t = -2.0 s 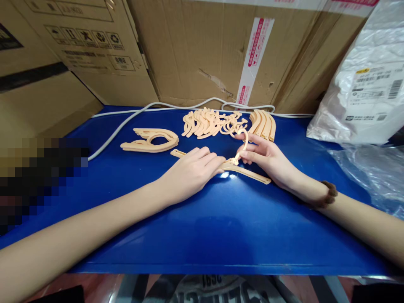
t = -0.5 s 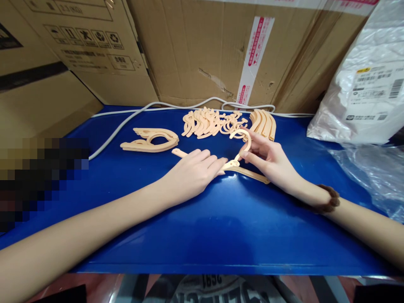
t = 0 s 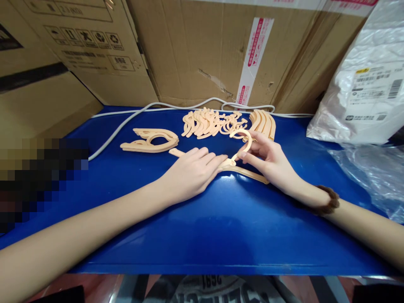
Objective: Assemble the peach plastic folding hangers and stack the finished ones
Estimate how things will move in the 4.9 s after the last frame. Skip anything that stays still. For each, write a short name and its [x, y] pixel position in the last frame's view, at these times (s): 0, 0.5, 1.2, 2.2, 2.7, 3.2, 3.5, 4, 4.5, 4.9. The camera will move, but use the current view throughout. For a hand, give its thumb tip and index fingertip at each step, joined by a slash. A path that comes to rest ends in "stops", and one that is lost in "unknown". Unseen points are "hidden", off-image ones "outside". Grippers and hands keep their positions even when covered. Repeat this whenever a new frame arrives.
peach plastic hanger hook: [247, 141] [215, 129] [223, 132] [222, 137] [224, 137] [225, 139] stops
peach plastic hanger arm: [196, 162] [199, 166] [198, 172] [197, 176] [195, 175] [193, 178] [192, 179] [194, 178] stops
left hand: [221, 169]/[224, 158] [223, 155]/[217, 158] [221, 151]/[222, 159] [221, 157]/[223, 152] [220, 155]/[224, 152] [222, 159]/[226, 158] [222, 161]/[224, 162] stops
right hand: [238, 154]/[236, 133] [230, 169]/[230, 163] [238, 161]/[231, 153] [232, 167]/[231, 163] [231, 171]/[230, 168] [229, 171]/[230, 168] [228, 174]/[229, 169] [229, 175]/[228, 170] [228, 176]/[229, 171] [229, 176]/[230, 172]

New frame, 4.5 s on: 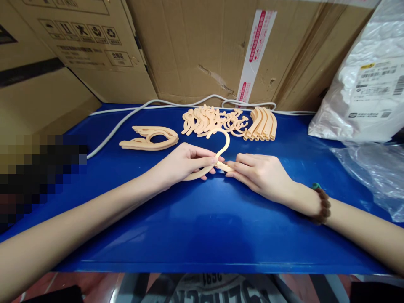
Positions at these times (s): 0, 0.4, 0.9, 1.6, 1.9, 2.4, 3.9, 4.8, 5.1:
peach plastic hanger hook: [227, 138] [227, 139] [227, 138] [225, 143] [226, 140] [232, 145] [224, 146] [230, 149] [230, 150]
peach plastic hanger arm: [195, 175] [196, 176] [198, 176] [198, 178] [187, 174] [188, 171] [196, 170] [226, 166] [229, 166]
peach plastic hanger arm: [241, 173] [240, 173] [240, 174] [240, 173] [240, 173] [244, 163] [230, 146] [233, 143] [233, 144]
left hand: [221, 160]/[224, 161] [221, 161]/[225, 160] [223, 161]/[227, 166] [223, 163]/[223, 177] [217, 164]/[214, 173] [226, 174]/[218, 168] [226, 177]/[223, 165] [220, 167]/[221, 165] [222, 168]/[226, 163]
right hand: [228, 175]/[230, 169] [230, 174]/[230, 171] [230, 174]/[231, 172] [230, 174]/[228, 171] [230, 174]/[230, 173] [233, 169]/[236, 163] [232, 166]/[228, 159] [239, 154]/[239, 155] [238, 155]/[238, 152]

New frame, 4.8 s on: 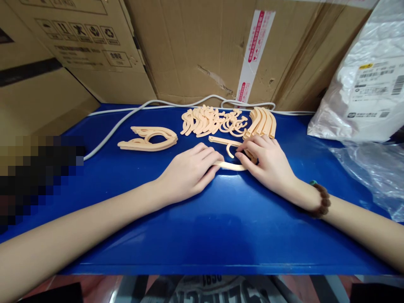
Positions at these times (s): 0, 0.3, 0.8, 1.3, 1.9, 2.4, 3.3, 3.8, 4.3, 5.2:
peach plastic hanger hook: [229, 149] [230, 150] [228, 151] [229, 144] [236, 145] [243, 141] [243, 144] [244, 143] [245, 142] [247, 141]
peach plastic hanger arm: [225, 166] [228, 166] [230, 168] [231, 169] [234, 169] [238, 166] [238, 167] [243, 164] stops
peach plastic hanger arm: [232, 143] [232, 144] [233, 145] [233, 139] [243, 138] [252, 134] [250, 137] [251, 136] [253, 136] [255, 134]
small peach hanger end clip: hidden hidden hidden hidden [205, 108] [207, 100] [215, 150] [211, 150] [206, 153] [211, 160]
left hand: [219, 167]/[220, 165] [221, 169]/[225, 163] [217, 170]/[224, 164] [208, 126]/[204, 121] [209, 110]/[203, 108] [212, 101]/[208, 106] [222, 150]/[214, 154] [220, 152]/[215, 157] [211, 152]/[204, 160] [217, 160]/[210, 165]
right hand: [238, 154]/[238, 155] [237, 155]/[237, 152] [238, 157]/[238, 151] [230, 172]/[231, 170] [234, 172]/[229, 169] [236, 168]/[235, 167] [231, 171]/[228, 165] [231, 166]/[228, 160] [231, 169]/[229, 163] [234, 168]/[230, 160]

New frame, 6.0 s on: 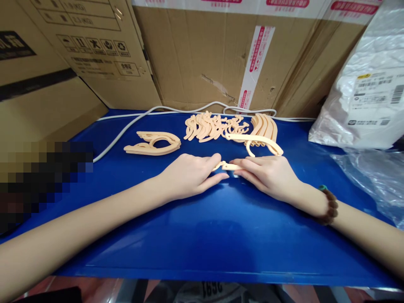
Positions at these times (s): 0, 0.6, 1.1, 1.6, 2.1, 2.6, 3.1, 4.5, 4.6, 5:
peach plastic hanger arm: [256, 138] [255, 139] [254, 141] [251, 144] [249, 146] [250, 144] stops
right hand: [236, 172]/[233, 164] [235, 173]/[233, 165] [236, 174]/[231, 166] [235, 175]/[234, 170] [234, 176]/[232, 173] [234, 176]/[234, 172] stops

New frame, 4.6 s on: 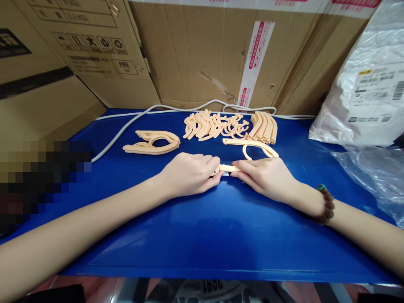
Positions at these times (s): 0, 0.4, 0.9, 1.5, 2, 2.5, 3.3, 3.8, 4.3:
peach plastic hanger hook: [245, 149] [244, 148] [239, 144] [240, 153] [237, 151] [237, 149] stops
peach plastic hanger arm: [243, 170] [242, 170] [240, 160] [240, 172] [237, 185] [232, 178] [227, 180] [227, 177] [228, 177]
peach plastic hanger arm: [252, 143] [250, 141] [242, 136] [241, 146] [241, 142] [241, 142] [243, 140] stops
small peach hanger end clip: [214, 171] hidden hidden hidden [194, 145] [210, 137] [220, 158] [223, 155] [228, 171]
left hand: [221, 170]/[209, 171] [223, 171]/[212, 171] [219, 162]/[211, 162] [221, 175]/[210, 174] [209, 184]/[208, 182] [204, 164]/[207, 167] [199, 163]/[211, 162] [214, 179]/[212, 160] [212, 173]/[210, 169]
right hand: [234, 174]/[237, 171] [234, 174]/[235, 169] [249, 154]/[243, 146] [250, 150]/[244, 152] [247, 154]/[240, 151] [250, 155]/[239, 153] [250, 155]/[239, 150] stops

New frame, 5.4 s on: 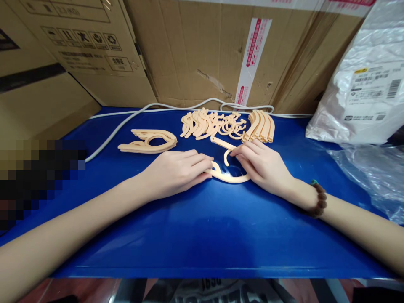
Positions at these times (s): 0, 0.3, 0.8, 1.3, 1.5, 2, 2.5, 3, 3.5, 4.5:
peach plastic hanger hook: [226, 156] [223, 159] [221, 163] [220, 164] [217, 168] [216, 170] [210, 167] [211, 163] [214, 160] [215, 159]
peach plastic hanger arm: [226, 178] [226, 179] [224, 178] [215, 181] [206, 179] [203, 166] [200, 156] [206, 151] [207, 148] [208, 148]
peach plastic hanger arm: [232, 148] [228, 152] [227, 155] [232, 167] [227, 172] [216, 184] [210, 178] [212, 173] [213, 174] [216, 174]
small peach hanger end clip: [217, 169] [216, 169] [215, 164] [213, 163] [213, 159] [215, 159] [214, 156] [220, 154] stops
left hand: [212, 173]/[208, 168] [211, 171]/[208, 167] [210, 168]/[207, 163] [205, 163]/[203, 162] [211, 167]/[204, 162] [208, 168]/[209, 164] [206, 158]/[210, 158] [215, 172]/[220, 161] [217, 178]/[224, 173] [220, 178]/[224, 174]
right hand: [240, 158]/[232, 158] [235, 165]/[225, 161] [234, 169]/[224, 164] [239, 172]/[223, 169] [235, 176]/[219, 170] [230, 171]/[230, 168] [229, 175]/[232, 172] [228, 179]/[235, 173] [228, 168]/[233, 159] [206, 118]/[207, 110]

